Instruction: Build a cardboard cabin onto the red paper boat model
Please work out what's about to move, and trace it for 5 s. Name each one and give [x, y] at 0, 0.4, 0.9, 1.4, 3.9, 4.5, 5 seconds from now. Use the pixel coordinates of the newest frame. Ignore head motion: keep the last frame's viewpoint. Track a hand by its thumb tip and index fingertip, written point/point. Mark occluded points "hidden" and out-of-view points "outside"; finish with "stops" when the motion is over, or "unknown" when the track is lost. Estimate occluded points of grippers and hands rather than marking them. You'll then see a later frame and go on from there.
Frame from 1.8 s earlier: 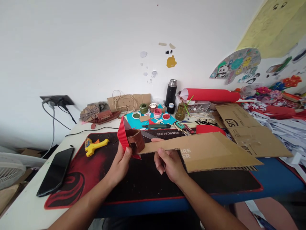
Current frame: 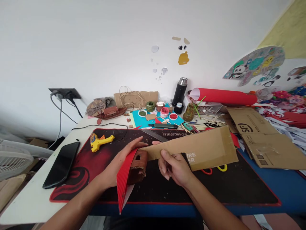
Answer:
red paper boat with brown cabin: [131, 171] [135, 170] [135, 168] [130, 162] [117, 138] [109, 131] [112, 131]
L-shaped cardboard sheet with white lettering: [196, 149] [195, 146] [187, 141] [184, 137] [176, 107] [183, 98] [181, 96]
scissors with red and yellow handles: [213, 169] [213, 169] [213, 169] [213, 169] [204, 156] [204, 155] [205, 162]
left hand: [144, 173]/[143, 140] [143, 170]/[143, 146] [142, 165]/[143, 150] [140, 161]/[140, 141] [136, 139]/[131, 127] [134, 138]/[130, 122] [137, 137]/[131, 121]
right hand: [162, 148]/[152, 142] [161, 147]/[151, 147] [156, 148]/[157, 168] [157, 143]/[158, 164] [208, 156]/[204, 151] [207, 162]/[208, 152] [208, 166]/[205, 160]

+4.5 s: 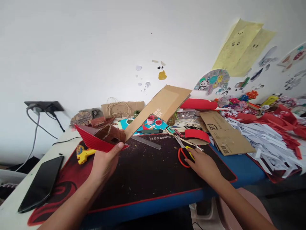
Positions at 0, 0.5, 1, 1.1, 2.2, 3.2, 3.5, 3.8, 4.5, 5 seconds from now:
red paper boat with brown cabin: [101, 137] [104, 137] [117, 139] [122, 139] [128, 139] [130, 143] stops
L-shaped cardboard sheet with white lettering: [160, 107] [159, 105] [164, 103] [166, 103] [160, 102] [163, 106] [162, 106] [162, 108] [163, 108] [165, 110]
scissors with red and yellow handles: [184, 151] [184, 156] [182, 163] [177, 162] [157, 157] [156, 160] stops
left hand: [124, 140]/[119, 128] [126, 139]/[120, 128] [134, 139]/[125, 129] [138, 139]/[130, 129] [141, 136]/[134, 130] [144, 141]/[136, 135] stops
right hand: [188, 158]/[188, 150] [187, 160]/[185, 156] [180, 166]/[176, 163] [174, 165]/[167, 157] [145, 160]/[142, 157] [140, 161]/[142, 161] [140, 161]/[145, 163] [142, 161]/[148, 164] [144, 159]/[151, 164] [146, 160]/[146, 164]

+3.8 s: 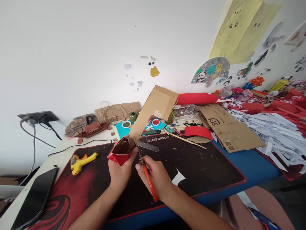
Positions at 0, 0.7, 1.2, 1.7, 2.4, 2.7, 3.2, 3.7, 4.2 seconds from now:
red paper boat with brown cabin: [121, 151] [121, 151] [122, 151] [121, 153] [122, 156] [122, 155] [120, 152] [123, 158] [126, 161]
L-shaped cardboard sheet with white lettering: [154, 107] [155, 107] [158, 109] [159, 111] [160, 111] [159, 114] [160, 115] [162, 118] [162, 121]
scissors with red and yellow handles: [146, 171] [146, 170] [146, 169] [146, 170] [147, 171] [145, 171] [146, 171] [146, 174] [148, 177]
left hand: [135, 146]/[128, 141] [135, 146]/[128, 141] [136, 146]/[129, 140] [135, 148]/[128, 138] [135, 152]/[128, 141] [134, 151]/[128, 140] [134, 150]/[128, 141] [133, 154]/[130, 141] [136, 157]/[133, 145]
right hand: [135, 169]/[142, 172] [139, 166]/[145, 171] [141, 166]/[142, 171] [140, 168]/[140, 172] [133, 172]/[141, 175] [136, 170]/[142, 175] [138, 169]/[141, 175] [133, 176]/[137, 176] [132, 179]/[140, 179]

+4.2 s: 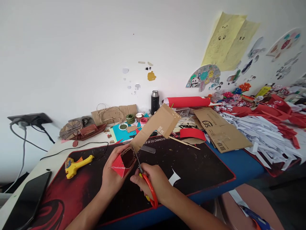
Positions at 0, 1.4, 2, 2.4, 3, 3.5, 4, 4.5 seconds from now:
red paper boat with brown cabin: [123, 162] [121, 153] [117, 154] [120, 156] [105, 148] [114, 166] [122, 180] [139, 180]
L-shaped cardboard sheet with white lettering: [158, 123] [156, 126] [154, 123] [153, 124] [145, 116] [152, 120] [158, 125] [165, 125]
scissors with red and yellow handles: [144, 177] [142, 173] [140, 173] [139, 174] [149, 168] [150, 159] [149, 162] [157, 165]
left hand: [133, 158]/[130, 146] [132, 152]/[128, 145] [128, 152]/[125, 145] [128, 154]/[126, 144] [119, 146]/[114, 144] [127, 158]/[122, 146] [131, 167]/[126, 155] [144, 186]/[133, 153]
right hand: [129, 179]/[137, 179] [131, 171]/[135, 176] [127, 174]/[130, 176] [125, 178]/[130, 176] [139, 167]/[139, 167] [143, 154]/[140, 154] [143, 152]/[141, 158] [147, 150]/[146, 156]

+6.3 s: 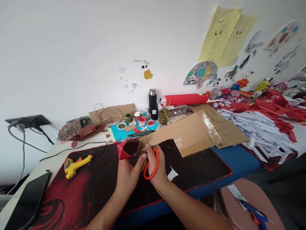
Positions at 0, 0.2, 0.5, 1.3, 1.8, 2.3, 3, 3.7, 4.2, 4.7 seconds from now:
red paper boat with brown cabin: [129, 149] [122, 149] [115, 150] [112, 155] [111, 157] [108, 146] [118, 142] stops
L-shaped cardboard sheet with white lettering: [191, 133] [189, 139] [188, 146] [189, 159] [186, 147] [186, 147] [181, 145] [152, 133] [151, 127] [149, 125]
scissors with red and yellow handles: [151, 160] [147, 161] [147, 160] [148, 161] [150, 160] [153, 160] [152, 160] [150, 168] [145, 177] [142, 178]
left hand: [146, 153]/[137, 142] [141, 148]/[136, 144] [135, 147]/[132, 142] [131, 153]/[127, 144] [131, 155]/[124, 144] [121, 148]/[113, 144] [121, 145]/[119, 138] [116, 143]/[116, 153] [115, 141]/[114, 154] [117, 147]/[117, 159]
right hand: [146, 144]/[145, 148] [141, 146]/[140, 146] [139, 148]/[138, 156] [139, 154]/[140, 168] [145, 148]/[143, 167] [149, 147]/[147, 166] [147, 148]/[148, 167] [147, 159]/[138, 161] [142, 174]/[130, 174] [136, 173]/[127, 176]

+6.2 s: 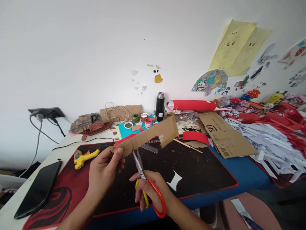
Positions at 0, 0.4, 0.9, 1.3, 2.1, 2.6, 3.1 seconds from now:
L-shaped cardboard sheet with white lettering: [156, 131] [154, 133] [164, 132] [185, 147] [201, 157] [198, 158] [196, 158]
scissors with red and yellow handles: [146, 181] [147, 183] [153, 180] [168, 171] [183, 169] stops
dark green pencil: hidden hidden hidden hidden [162, 121] [163, 116] [160, 108]
left hand: [122, 149]/[122, 159] [128, 153]/[128, 161] [123, 144]/[122, 152] [133, 156]/[132, 165] [160, 123]/[157, 124] [162, 122]/[159, 124] [154, 107]/[152, 108]
right hand: [139, 179]/[129, 181] [142, 180]/[133, 183] [149, 178]/[139, 179] [167, 163]/[155, 163] [179, 157]/[173, 170] stops

